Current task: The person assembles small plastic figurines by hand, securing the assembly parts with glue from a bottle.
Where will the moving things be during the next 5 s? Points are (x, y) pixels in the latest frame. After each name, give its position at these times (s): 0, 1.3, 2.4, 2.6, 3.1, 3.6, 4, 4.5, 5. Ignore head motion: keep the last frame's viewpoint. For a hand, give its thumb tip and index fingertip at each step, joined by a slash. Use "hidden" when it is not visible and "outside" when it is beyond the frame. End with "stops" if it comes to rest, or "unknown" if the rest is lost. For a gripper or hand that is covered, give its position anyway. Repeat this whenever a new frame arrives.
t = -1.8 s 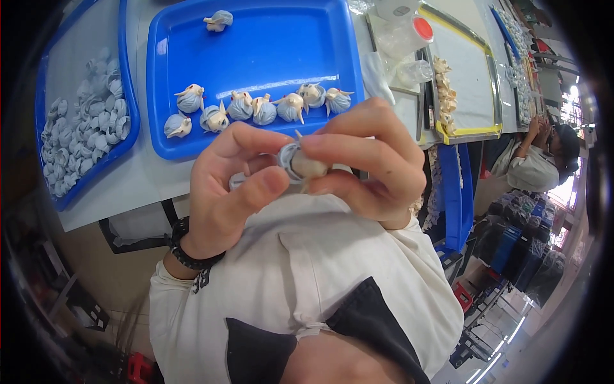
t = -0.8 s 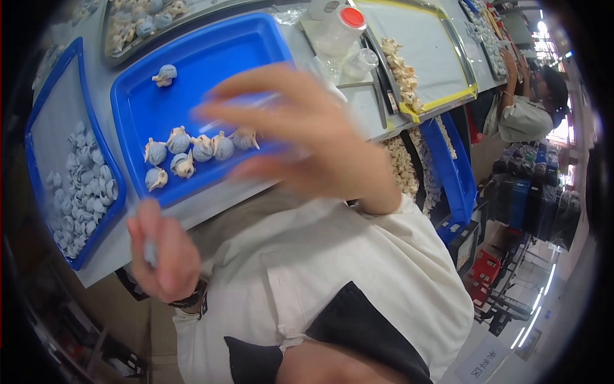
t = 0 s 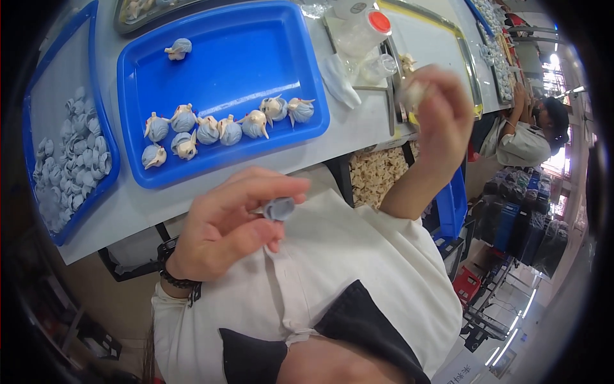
light blue hair piece: (279, 208) (269, 189) (279, 180) (277, 181) (274, 176) (257, 177) (253, 86) (209, 107) (209, 107)
cream figurine face: (413, 94) (308, 184) (389, 65) (389, 65) (363, 131) (268, 178) (266, 81) (209, 96) (209, 96)
left hand: (266, 219)/(295, 177) (251, 192)/(280, 155) (264, 196)/(275, 152) (261, 199)/(272, 155) (253, 191)/(262, 147) (243, 187)/(247, 158) (122, 218)/(63, 185) (60, 126)/(58, 125) (55, 136)/(55, 131)
right hand: (427, 90)/(412, 78) (304, 199)/(295, 166) (394, 63)/(396, 49) (394, 65)/(396, 52) (355, 149)/(376, 115) (273, 202)/(262, 166) (248, 110)/(253, 64) (294, 130)/(284, 82) (422, 85)/(419, 76)

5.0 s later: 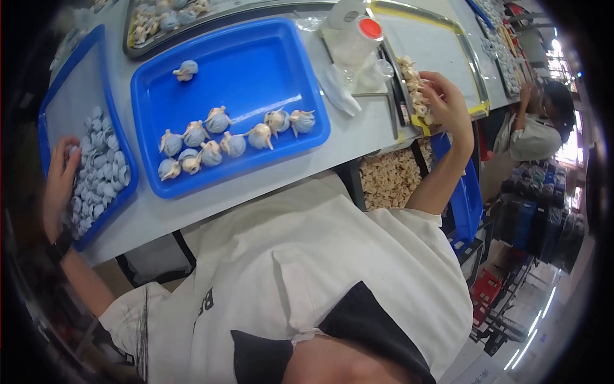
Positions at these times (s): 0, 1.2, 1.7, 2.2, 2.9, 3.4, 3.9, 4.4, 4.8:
handful of light blue hair pieces: (71, 152) (37, 168) (268, 230) (266, 233) (248, 232) (249, 233) (254, 238) (249, 217) (238, 221)
cream figurine face: (423, 84) (448, 88) (311, 165) (319, 167) (398, 70) (391, 68) (389, 68) (412, 126) (275, 192)
left hand: (75, 152)/(75, 147) (30, 146)/(38, 135) (269, 191)/(307, 195) (264, 200)/(302, 196) (202, 203)/(289, 202) (222, 201)/(293, 202) (243, 211)/(296, 191) (231, 205)/(267, 189) (244, 201)/(263, 180)
right hand: (424, 86)/(421, 78) (457, 98)/(453, 75) (315, 192)/(301, 153) (328, 181)/(311, 145) (405, 72)/(405, 59) (397, 71)/(398, 56) (393, 73)/(393, 57) (423, 135)/(407, 98) (280, 218)/(269, 180)

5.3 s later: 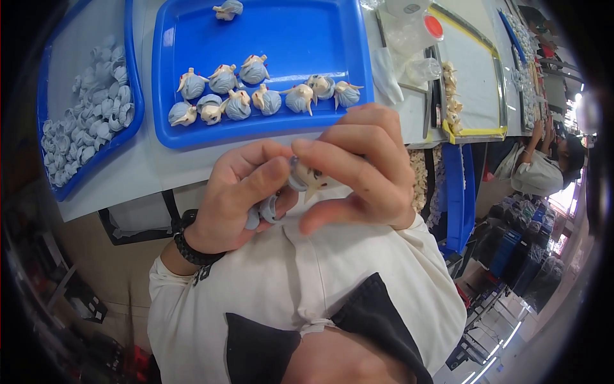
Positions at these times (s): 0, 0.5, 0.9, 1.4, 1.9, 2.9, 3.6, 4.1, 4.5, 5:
handful of light blue hair pieces: (264, 206) (246, 186) (279, 188) (290, 190) (281, 195) (265, 167) (279, 184) (288, 182) stops
cream figurine face: (309, 176) (285, 70) (286, 81) stops
cream figurine face: hidden hidden hidden (485, 143) (351, 176) (316, 172) (405, 131) (446, 76) (439, 69) (432, 68)
left hand: (276, 161)/(299, 164) (233, 170)/(261, 153) (270, 190)/(295, 154) (299, 170)/(320, 140) (276, 148)/(302, 161) (263, 165)/(289, 139) (284, 165)/(316, 148) (283, 148)/(324, 146) (291, 156)/(326, 145) (294, 167)/(326, 156)
right hand: (306, 206)/(311, 149) (278, 83)/(301, 55) (473, 110)/(477, 102) (480, 140)/(490, 124) (358, 184)/(358, 162) (308, 197)/(339, 144) (401, 154)/(417, 104) (450, 82)/(452, 72) (445, 74)/(445, 62) (442, 74)/(441, 61)

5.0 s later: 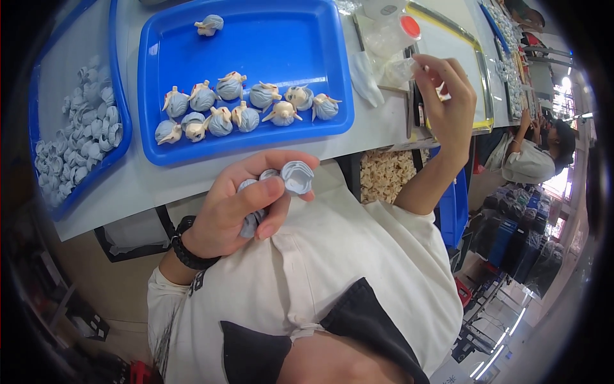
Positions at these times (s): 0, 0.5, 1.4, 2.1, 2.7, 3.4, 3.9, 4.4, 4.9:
handful of light blue hair pieces: (271, 192) (255, 184) (228, 186) (236, 192) (241, 187) (247, 192) (243, 187) (261, 205) (268, 198)
cream figurine face: (410, 67) (423, 73) (290, 180) (299, 181) (300, 173) (307, 173) (300, 165) (287, 61) (284, 69)
left hand: (275, 177)/(308, 163) (261, 195)/(285, 154) (267, 198)/(265, 160) (260, 168)/(280, 168) (267, 173)/(283, 171) (284, 192)/(285, 183) (278, 185)/(286, 167) (283, 194)/(312, 171) (249, 149)/(292, 171)
right hand: (420, 73)/(419, 60) (422, 80)/(427, 73) (293, 208)/(293, 160) (266, 186)/(269, 136) (270, 220)/(271, 119) (281, 216)/(297, 157) (272, 192)/(293, 156) (289, 60)/(291, 40) (461, 97)/(464, 91)

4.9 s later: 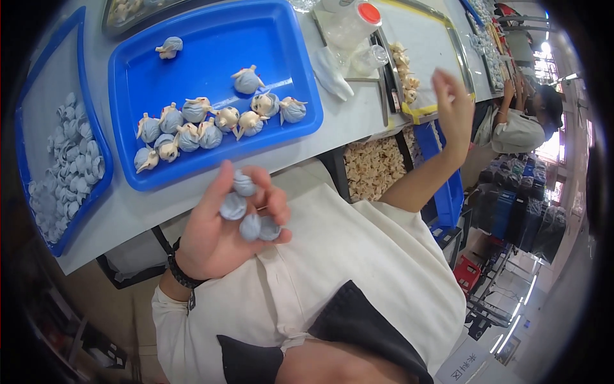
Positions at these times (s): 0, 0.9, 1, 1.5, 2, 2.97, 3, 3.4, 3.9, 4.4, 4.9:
handful of light blue hair pieces: (248, 207) (249, 201) (248, 201) (244, 201) (247, 199) (244, 197) (246, 198) (234, 188) (203, 197) stops
cream figurine face: hidden (410, 182) (319, 188) (417, 59) (391, 58) (385, 56) (386, 56) (402, 71) (258, 180) (254, 172) (245, 79)
left hand: (224, 162)/(267, 178) (255, 209)/(283, 167) (251, 207)/(280, 165) (235, 190)/(270, 167) (234, 176)/(273, 159) (244, 190)/(276, 170) (246, 192)/(277, 173) (233, 185)/(261, 162) (229, 192)/(241, 160) (227, 185)/(241, 156) (208, 192)/(235, 209)
right hand: (437, 79)/(439, 72) (408, 184)/(412, 153) (323, 194)/(311, 169) (413, 66)/(426, 49) (397, 63)/(400, 48) (388, 62)/(391, 47) (388, 62)/(392, 47) (393, 82)/(405, 64) (264, 200)/(262, 164) (256, 207)/(248, 155) (237, 105)/(245, 68)

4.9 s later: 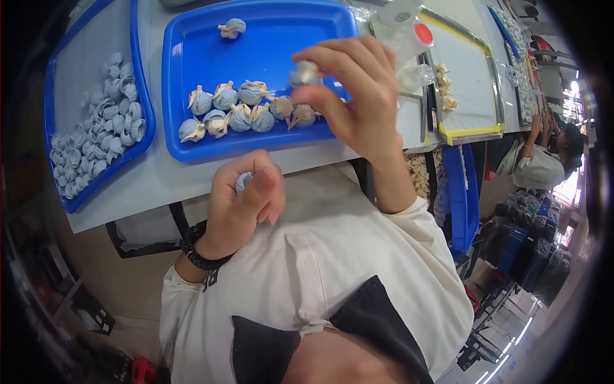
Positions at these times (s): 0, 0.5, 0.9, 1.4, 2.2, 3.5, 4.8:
handful of light blue hair pieces: (246, 182) (263, 191) (267, 187) (274, 187) (277, 182) stops
cream figurine face: (307, 74) (292, 80) stops
white glue squeeze bottle: (397, 12) (397, 12) (402, 11) (479, 67) (472, 99) (469, 99) (461, 24)
left hand: (259, 173)/(275, 196) (254, 174)/(270, 169) (260, 171)/(281, 162) (275, 174)/(289, 161) (279, 175)/(294, 157) (283, 190)/(288, 153) (271, 186)/(301, 154)
right hand: (294, 97)/(308, 63) (453, 68)/(455, 35) (409, 18)/outside (485, 68)/(476, 52) (472, 98)/(464, 84) (469, 98)/(463, 83) (465, 23)/(448, 9)

